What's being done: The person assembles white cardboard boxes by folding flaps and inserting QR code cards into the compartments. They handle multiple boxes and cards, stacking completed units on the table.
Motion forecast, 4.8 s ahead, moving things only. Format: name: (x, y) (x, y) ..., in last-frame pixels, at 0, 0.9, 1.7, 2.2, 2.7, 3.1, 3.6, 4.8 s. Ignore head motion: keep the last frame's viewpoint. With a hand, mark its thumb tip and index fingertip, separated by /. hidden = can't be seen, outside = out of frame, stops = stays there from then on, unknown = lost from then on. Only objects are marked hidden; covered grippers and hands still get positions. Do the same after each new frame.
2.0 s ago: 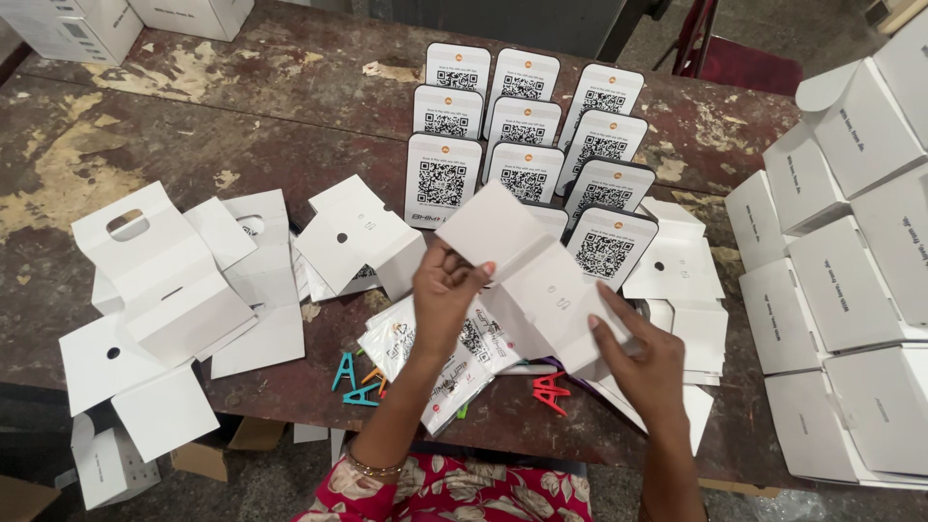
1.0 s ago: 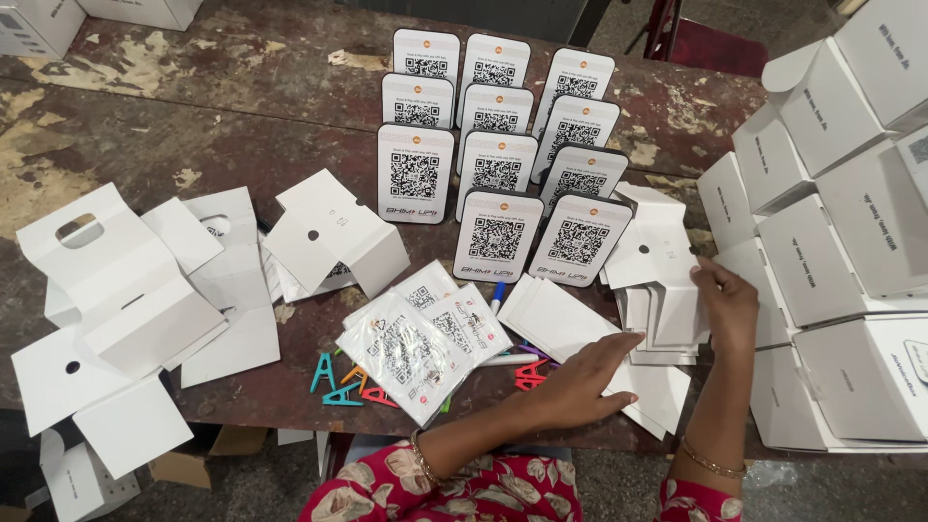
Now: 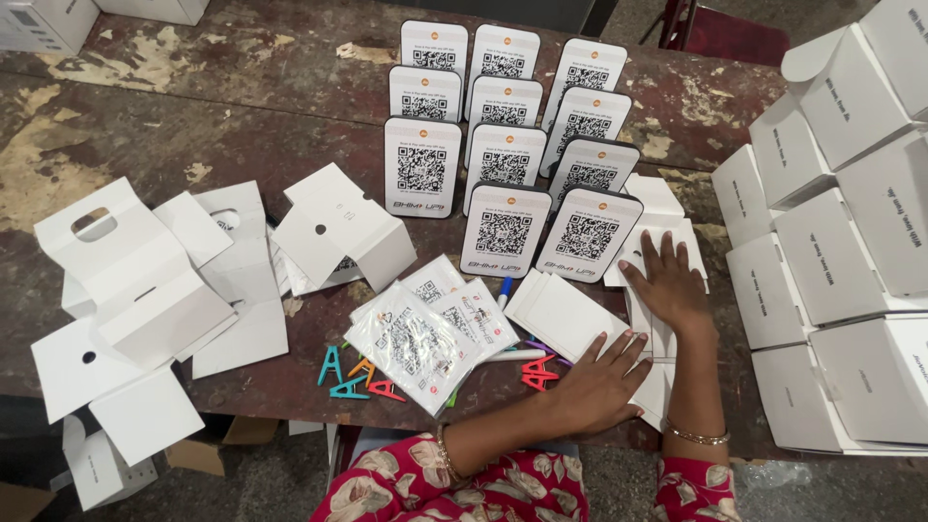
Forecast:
white cross-shaped cardboard insert with round hole: (663, 239) (644, 260) (644, 260) (644, 260) (644, 260) (644, 260) (644, 260) hidden
white cross-shaped cardboard insert with round hole: (341, 225) (341, 225) (347, 212) (359, 207) (515, 283) (578, 299) (664, 302) (667, 257)
left hand: (636, 413)/(647, 358) (496, 306)/(492, 297) (377, 260)/(364, 258) (389, 282)/(392, 279) (490, 362)/(489, 362) (528, 387)/(528, 373) (606, 395)/(622, 366) (662, 404)/(667, 332)
right hand: (621, 268)/(647, 233) (618, 297)/(630, 271) (531, 331)/(531, 299) (479, 313)/(480, 263) (563, 241)/(541, 229) (653, 234)/(652, 214) (728, 251)/(730, 226) (668, 223)/(683, 197)

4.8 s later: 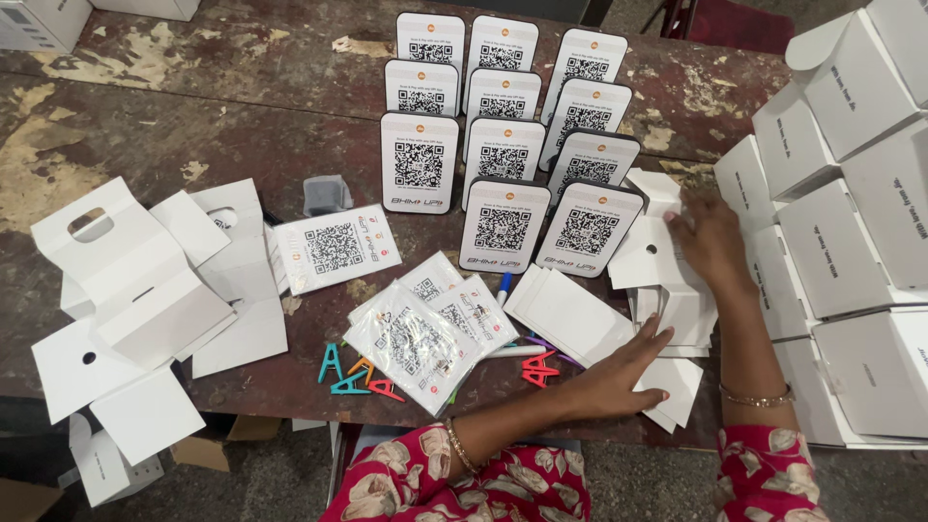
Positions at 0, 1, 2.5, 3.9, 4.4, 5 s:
white cross-shaped cardboard insert with round hole: (668, 252) (647, 242) (631, 268) stops
long white cardboard insert with oval cutout and slot: (128, 273) (128, 273) (128, 273) (140, 241) (266, 229) (476, 256)
left hand: (664, 400)/(668, 328) (650, 397)/(659, 333) (419, 313)/(378, 277) (202, 277)/(110, 260) (217, 316)/(249, 260) (494, 375)/(456, 296)
right hand: (669, 218)/(684, 191) (631, 231)/(661, 201) (492, 349)/(484, 314) (446, 368)/(442, 327) (428, 364)/(422, 313) (473, 328)/(498, 274)

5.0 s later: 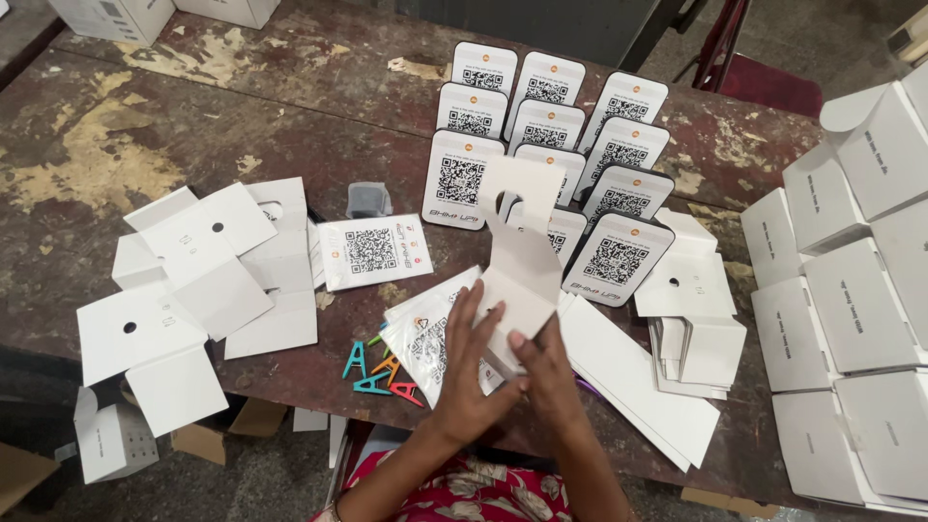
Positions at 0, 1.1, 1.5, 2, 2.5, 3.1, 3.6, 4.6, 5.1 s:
long white cardboard insert with oval cutout and slot: (522, 264) (718, 293) (734, 284) (716, 287) (706, 287) (707, 290) (705, 297) stops
left hand: (530, 379)/(499, 300) (638, 371)/(624, 308) (704, 394)/(697, 327) (697, 397)/(688, 342) (686, 398)/(680, 349) (668, 411)/(679, 364) (656, 410)/(673, 364) (377, 281)/(362, 248) (240, 267)/(196, 251)
right hand: (513, 331)/(533, 286) (725, 332)/(742, 305) (758, 293)/(757, 279) (726, 288)/(739, 281) (657, 283)/(690, 248) (656, 282)/(689, 254) (653, 299)/(673, 280) (526, 364)/(526, 326) (476, 380)/(475, 340)

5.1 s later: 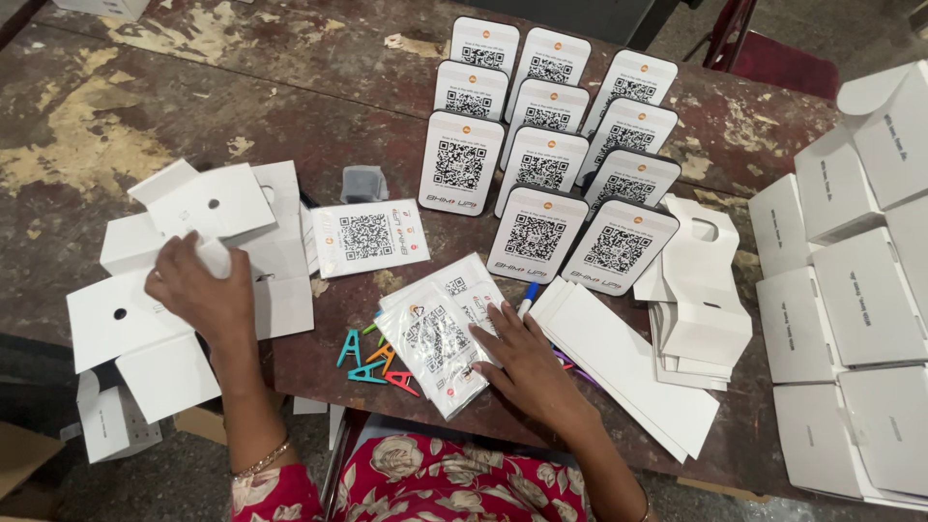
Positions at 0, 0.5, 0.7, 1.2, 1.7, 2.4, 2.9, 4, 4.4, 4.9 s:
white cross-shaped cardboard insert with round hole: (197, 222) (324, 231) (388, 266) (512, 338) (615, 341) (722, 236) (699, 272) (691, 267) stops
left hand: (237, 252)/(193, 235) (257, 242)/(268, 213) (333, 242)/(378, 232) (487, 267)/(502, 268) (507, 252)/(521, 239) (667, 379)/(673, 317) (684, 385)/(693, 327) (647, 416)/(667, 366) (626, 403)/(641, 349) (388, 311)/(361, 272)
right hand: (475, 368)/(474, 328) (497, 344)/(508, 289) (569, 323)/(553, 265) (553, 376)/(512, 332) (676, 369)/(627, 339) (743, 275)/(756, 251) (691, 302)/(703, 275) (665, 287)/(692, 253) (672, 282)/(685, 260) (638, 299)/(637, 279)

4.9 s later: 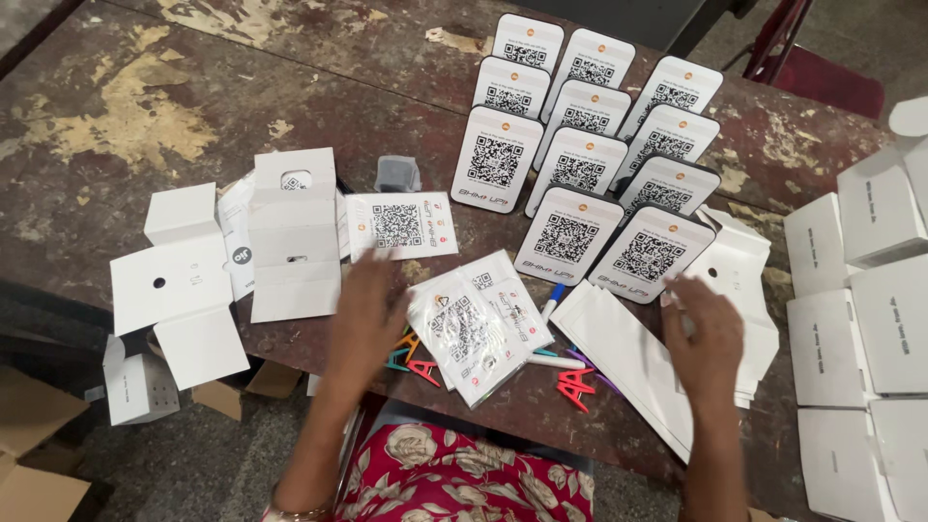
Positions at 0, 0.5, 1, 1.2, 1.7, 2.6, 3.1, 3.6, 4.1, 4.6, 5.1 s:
long white cardboard insert with oval cutout and slot: (296, 235) (292, 231) (316, 200) (339, 206) (466, 284) (520, 290) (555, 369) (648, 337) (811, 287) (747, 293) (744, 289)
left hand: (413, 295)/(390, 254) (339, 307)/(282, 261) (289, 285)/(294, 247) (272, 288)/(329, 262) (337, 308)/(383, 327) (429, 289)/(438, 252) (510, 319)/(538, 285) (567, 289)/(574, 247) (713, 409)/(719, 330) (707, 409)/(710, 344) (702, 408)/(708, 347)
right hand: (669, 303)/(668, 282) (520, 341)/(510, 320) (505, 348)/(493, 328) (499, 345)/(489, 319) (537, 305)/(604, 236) (612, 332)/(619, 288) (609, 385)/(610, 335) (683, 345)/(715, 295) (836, 290)/(894, 246) (765, 282)/(793, 260) (729, 268)/(766, 235)

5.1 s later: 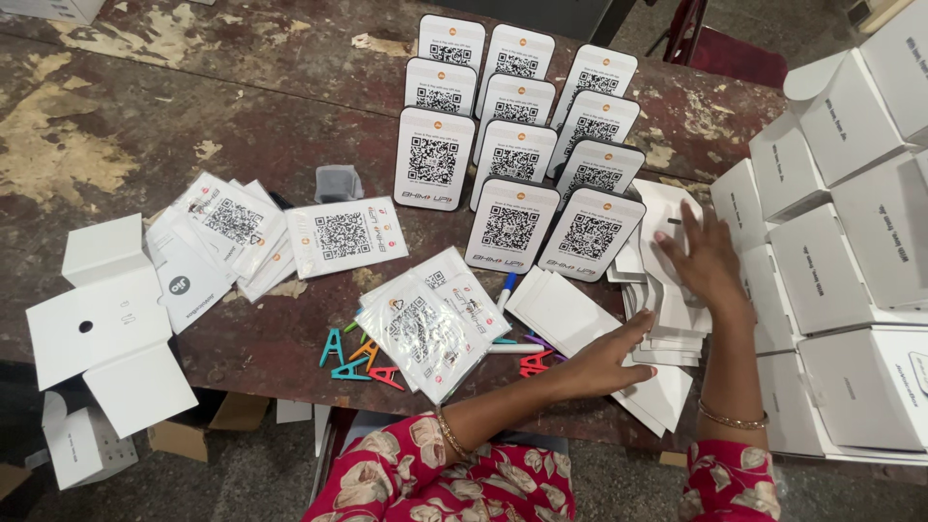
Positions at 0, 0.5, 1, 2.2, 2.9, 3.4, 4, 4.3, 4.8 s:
white cross-shaped cardboard insert with round hole: (106, 320) (106, 320) (106, 320) (106, 320) (111, 315) (227, 254) (385, 262) (437, 271) (511, 277)
left hand: (649, 373)/(648, 314) (647, 376)/(647, 319) (643, 378)/(647, 322) (456, 328)/(455, 282) (187, 344)/(121, 334) (245, 302)/(215, 281) (310, 315)/(351, 286) (373, 314)/(413, 291) (467, 334)/(479, 306)
right hand: (658, 238)/(686, 203) (623, 253)/(654, 220) (623, 254)/(652, 221) (553, 301)/(550, 269) (445, 350)/(428, 325) (457, 350)/(439, 325) (453, 326)/(463, 264) (483, 297)/(516, 239) (563, 291)/(604, 242)

